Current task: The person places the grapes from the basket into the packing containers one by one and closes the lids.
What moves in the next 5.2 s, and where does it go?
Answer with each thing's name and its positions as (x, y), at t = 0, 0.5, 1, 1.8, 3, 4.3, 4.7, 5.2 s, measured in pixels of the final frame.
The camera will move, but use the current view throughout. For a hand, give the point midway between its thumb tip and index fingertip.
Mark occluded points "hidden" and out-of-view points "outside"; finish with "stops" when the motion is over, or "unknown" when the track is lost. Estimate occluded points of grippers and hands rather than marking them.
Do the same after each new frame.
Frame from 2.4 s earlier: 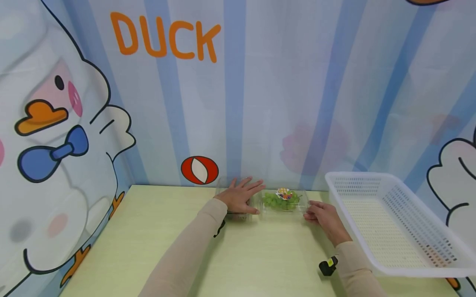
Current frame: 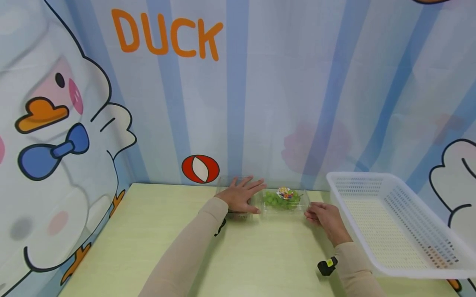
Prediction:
right hand: (304, 200) (304, 200) (303, 201) (296, 204) (287, 205) (274, 205) (269, 205) (264, 205)

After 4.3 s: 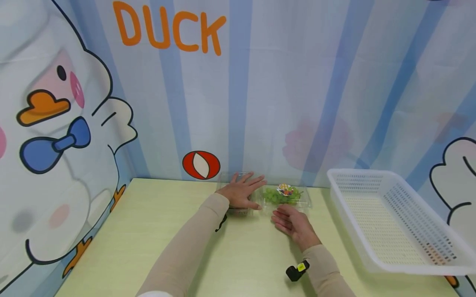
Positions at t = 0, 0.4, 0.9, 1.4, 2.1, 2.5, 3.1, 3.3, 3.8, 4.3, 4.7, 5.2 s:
right hand: (275, 202) (269, 201) (265, 201) (262, 200) stops

